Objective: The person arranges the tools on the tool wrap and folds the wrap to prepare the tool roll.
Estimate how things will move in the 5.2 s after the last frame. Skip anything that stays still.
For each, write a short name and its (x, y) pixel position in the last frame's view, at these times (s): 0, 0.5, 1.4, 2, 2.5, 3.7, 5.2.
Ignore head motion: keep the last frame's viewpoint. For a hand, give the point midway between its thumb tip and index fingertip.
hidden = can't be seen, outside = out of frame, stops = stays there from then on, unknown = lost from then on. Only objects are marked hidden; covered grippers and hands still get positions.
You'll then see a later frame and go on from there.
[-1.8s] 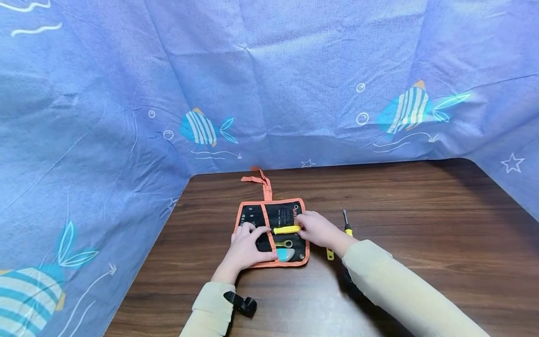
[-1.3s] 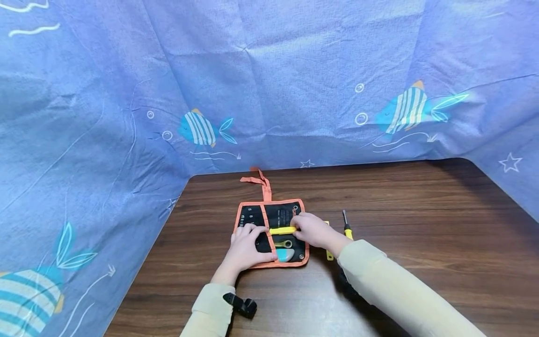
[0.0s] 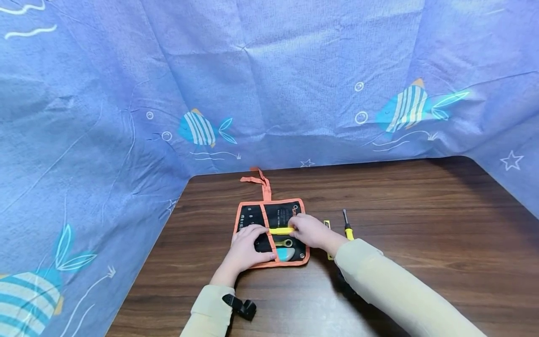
right hand: (290, 234) (289, 232) (278, 234) (296, 227) (326, 226) (349, 241) (350, 239)

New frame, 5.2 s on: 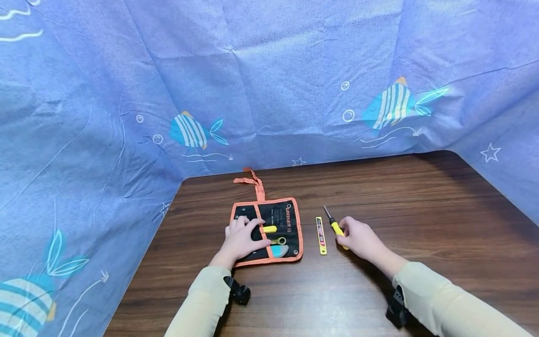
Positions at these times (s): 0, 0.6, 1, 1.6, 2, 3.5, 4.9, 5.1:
yellow-handled screwdriver: (337, 228) (324, 217) (304, 213) (286, 218) (279, 219) (274, 219) (269, 221) (268, 221)
right hand: (341, 234) (332, 223) (314, 218) (296, 220) (288, 220) (283, 220) (279, 222) (278, 223)

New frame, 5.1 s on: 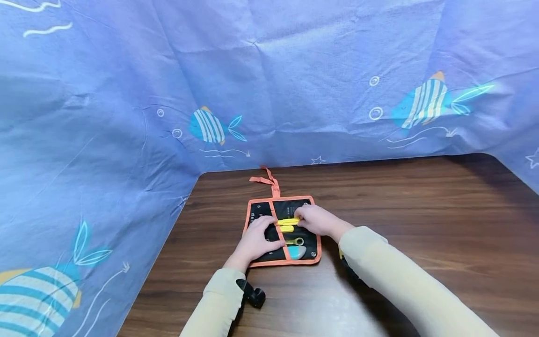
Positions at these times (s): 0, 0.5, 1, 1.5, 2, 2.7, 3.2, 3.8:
flat yellow blade case: (340, 254) (340, 254) (340, 254) (340, 254) (340, 254) (340, 254) (344, 241) (345, 240)
right hand: (297, 224) (291, 224) (293, 224) (290, 224) (296, 221) (332, 224) (339, 238) (339, 238)

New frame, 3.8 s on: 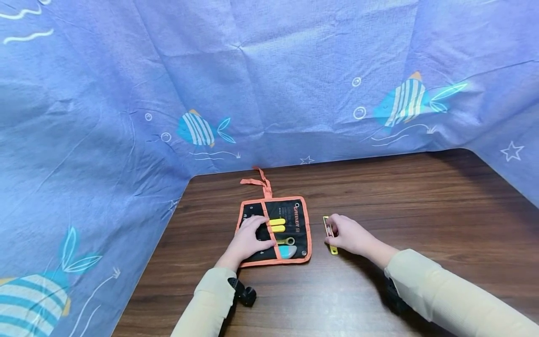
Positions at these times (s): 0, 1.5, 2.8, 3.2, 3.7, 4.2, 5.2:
flat yellow blade case: (330, 235) (316, 218) (287, 212) (282, 213) (277, 214) (276, 214) (281, 212)
right hand: (327, 234) (321, 224) (290, 214) (286, 214) (278, 215) (278, 214) (295, 212)

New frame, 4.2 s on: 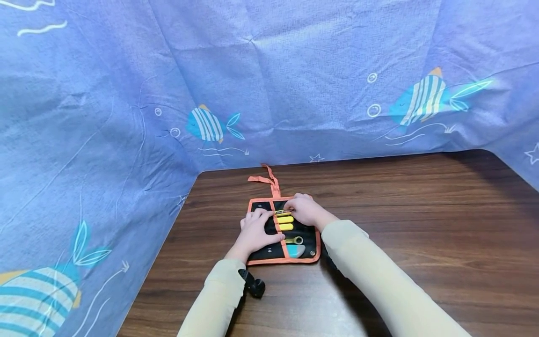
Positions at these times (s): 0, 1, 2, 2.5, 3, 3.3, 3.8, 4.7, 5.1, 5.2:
right hand: (287, 213) (304, 212) (299, 214) (293, 214) (285, 214) (284, 214) (285, 214) (296, 234) (297, 239) (297, 241)

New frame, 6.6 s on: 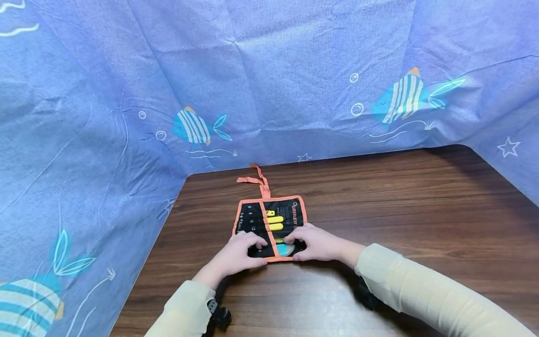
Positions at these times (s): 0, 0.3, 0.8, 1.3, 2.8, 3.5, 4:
left hand: (267, 254) (266, 257) (262, 240) (264, 235) (269, 242) stops
right hand: (289, 252) (289, 252) (282, 245) stops

